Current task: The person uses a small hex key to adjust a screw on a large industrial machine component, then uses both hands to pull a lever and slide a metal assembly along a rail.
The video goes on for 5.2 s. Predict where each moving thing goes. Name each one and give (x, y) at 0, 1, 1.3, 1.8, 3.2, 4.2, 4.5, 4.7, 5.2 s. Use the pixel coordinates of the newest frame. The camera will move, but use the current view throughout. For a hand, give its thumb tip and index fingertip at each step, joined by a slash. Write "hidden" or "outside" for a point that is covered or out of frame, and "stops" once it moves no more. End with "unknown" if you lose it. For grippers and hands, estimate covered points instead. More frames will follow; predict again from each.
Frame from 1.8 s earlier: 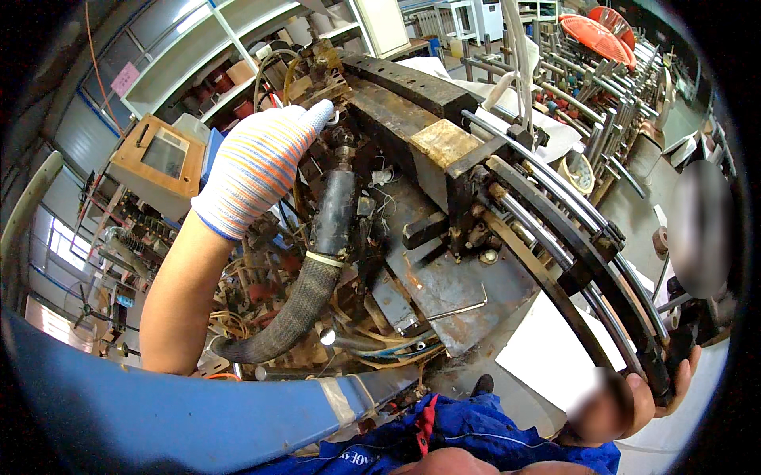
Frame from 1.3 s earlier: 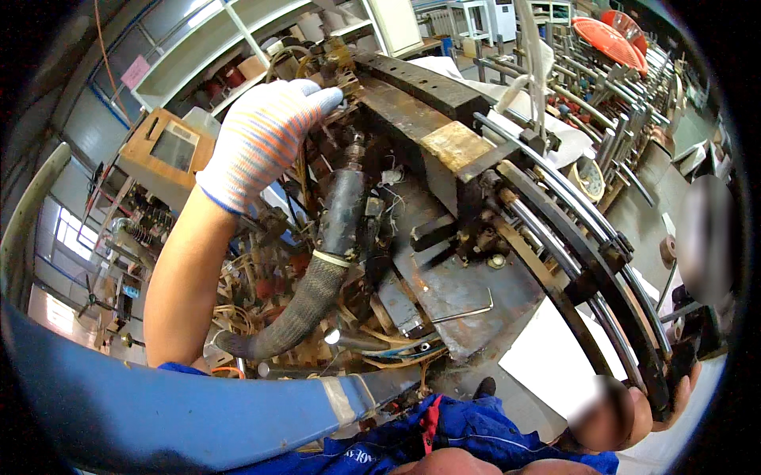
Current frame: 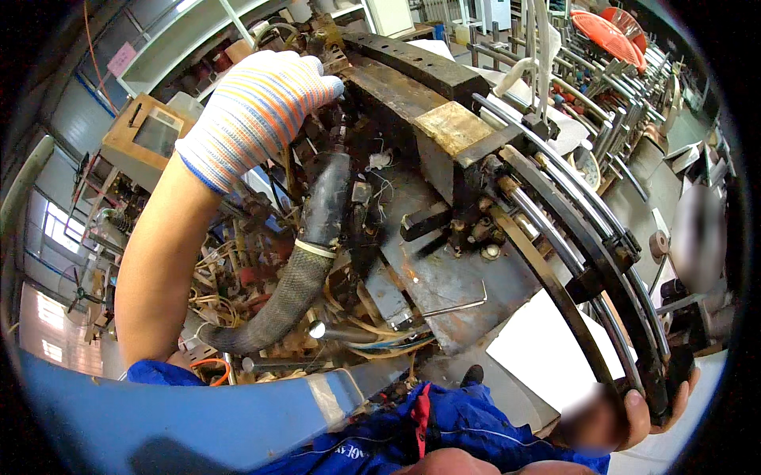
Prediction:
small silver hex key: (340, 97) (334, 99) (332, 100) (334, 100) (316, 139) (327, 140) stops
left hand: (313, 91)/(327, 83) (316, 89)/(338, 70) (300, 123)/(328, 84) (316, 115)/(316, 100) (290, 152)/(304, 132) (289, 161)/(301, 138) (291, 170)/(302, 143) (313, 160)/(323, 140) (328, 159)/(333, 145)
right hand: (576, 420)/(602, 412) (627, 417)/(651, 402) (622, 417)/(645, 401) (621, 414)/(642, 394) (643, 385)/(654, 382) (620, 406)/(627, 403) (621, 404)/(634, 398) (610, 402)/(637, 392) (619, 375)/(651, 366)

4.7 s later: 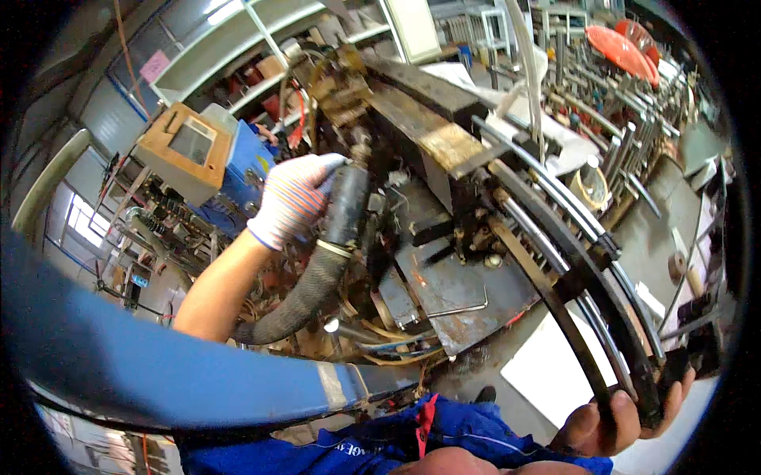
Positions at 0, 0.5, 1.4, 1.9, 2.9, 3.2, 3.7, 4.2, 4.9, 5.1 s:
small silver hex key: (348, 162) (344, 161) (349, 153) (353, 159) (355, 157) (356, 160) (350, 154) (324, 170) (291, 289) (301, 300)
left hand: (332, 178)/(340, 161) (345, 178)/(349, 165) (340, 171)/(342, 164) (332, 177)/(341, 160) (328, 172)/(337, 161) (330, 176)/(336, 167) (330, 171)/(334, 163) (312, 180)/(317, 168) (278, 296)/(291, 286) (291, 306)/(301, 299)
right hand: (598, 402)/(626, 391) (609, 376)/(640, 365) (643, 364)/(662, 350) (644, 376)/(665, 352) (647, 376)/(668, 350) (645, 376)/(668, 348) (648, 375)/(669, 346) (639, 380)/(673, 346) (308, 304)/(309, 296) (321, 313)/(333, 314)

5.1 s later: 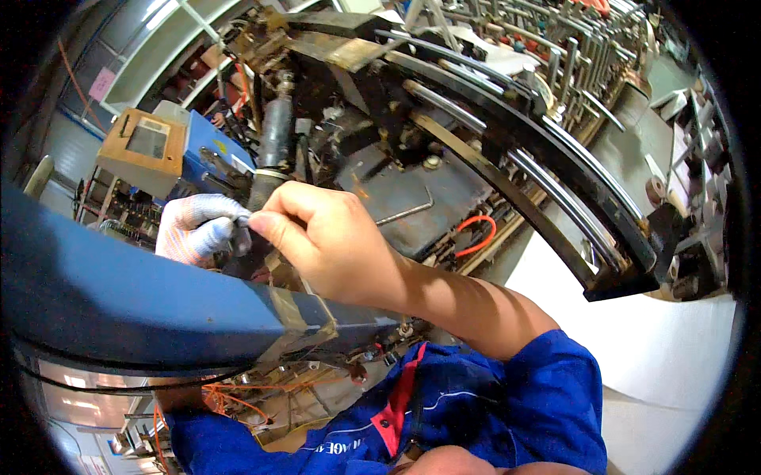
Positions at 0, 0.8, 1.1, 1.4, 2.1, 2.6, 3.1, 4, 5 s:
small silver hex key: (243, 221) (247, 132) (252, 121) (262, 116) (288, 106) (325, 80) (317, 80) (301, 92) (287, 104)
left hand: (233, 227)/(248, 227) (239, 142)/(240, 137) (240, 139)/(243, 129) (245, 134)/(247, 124) (278, 123)/(286, 111) (315, 94)/(321, 89) (308, 94)/(317, 90) (294, 99)/(296, 93) (274, 119)/(273, 115)
right hand: (258, 224)/(274, 228) (338, 221)/(364, 219) (327, 227)/(344, 225) (281, 306)/(266, 258) (322, 331)/(329, 241) (306, 324)/(284, 243) (300, 326)/(295, 237) (307, 343)/(303, 271) (427, 256)/(428, 237)

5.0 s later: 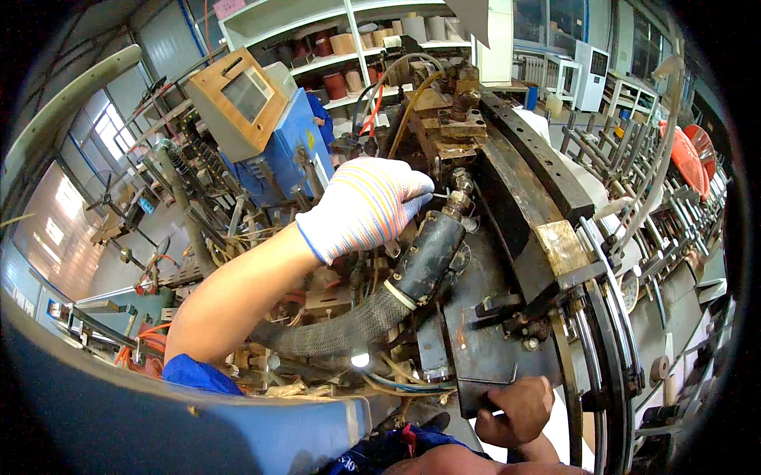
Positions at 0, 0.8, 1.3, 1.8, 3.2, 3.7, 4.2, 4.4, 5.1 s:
left hand: (418, 202)/(418, 195) (404, 216)/(422, 197) (406, 205)/(419, 204) (404, 195)/(410, 194) (419, 209)/(425, 206) (416, 190)/(426, 196) (410, 192)/(420, 194) (410, 189)/(421, 192) (421, 185)/(432, 195)
right hand: (479, 409)/(490, 396) (468, 402)/(484, 387) (461, 399)/(478, 386) (465, 398)/(481, 386) stops

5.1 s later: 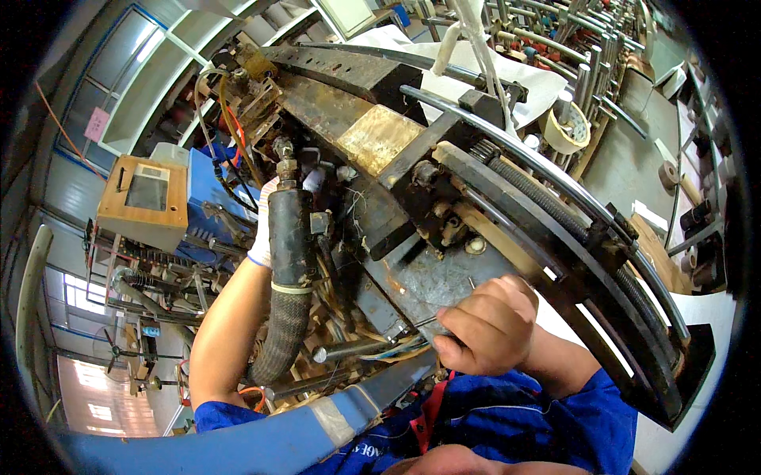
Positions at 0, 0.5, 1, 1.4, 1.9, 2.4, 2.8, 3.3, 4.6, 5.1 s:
small silver hex key: hidden hidden hidden hidden hidden hidden hidden hidden (281, 175) (282, 144)
left hand: (293, 169)/(308, 170) (283, 169)/(306, 170) (279, 187)/(277, 171) (282, 192)/(281, 169) (274, 184)/(274, 168) (283, 191)/(282, 172) (294, 187)/(299, 176) (323, 177)/(329, 167) (279, 204)/(271, 178) (310, 226)/(277, 182)
right hand: (440, 336)/(446, 316) (439, 332)/(446, 317) (441, 332)/(444, 317) (440, 335)/(440, 321) (441, 335)/(443, 320) (439, 334)/(445, 316) (441, 330)/(447, 315) (442, 331)/(447, 315) (308, 188)/(325, 182) (297, 151)/(317, 147)

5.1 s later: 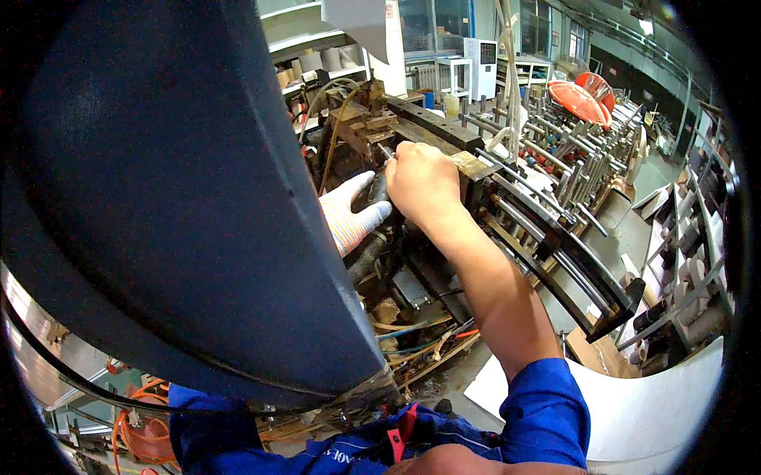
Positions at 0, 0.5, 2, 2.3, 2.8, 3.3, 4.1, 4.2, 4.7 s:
small silver hex key: (385, 152) (350, 255) hidden hidden hidden hidden hidden hidden hidden
left hand: (387, 208)/(364, 176) (345, 231)/(342, 165) (375, 167)/(376, 158) (370, 165)/(370, 154) (371, 160)/(382, 146) (375, 153)/(385, 148) (372, 155)/(374, 147) stops
right hand: (394, 160)/(404, 164) (377, 288)/(387, 277) (397, 148)/(405, 149) (394, 148)/(404, 149) (388, 150)/(392, 151) (387, 158)/(402, 152) (396, 152)/(401, 146) (394, 149)/(399, 145) (392, 158)/(395, 146)

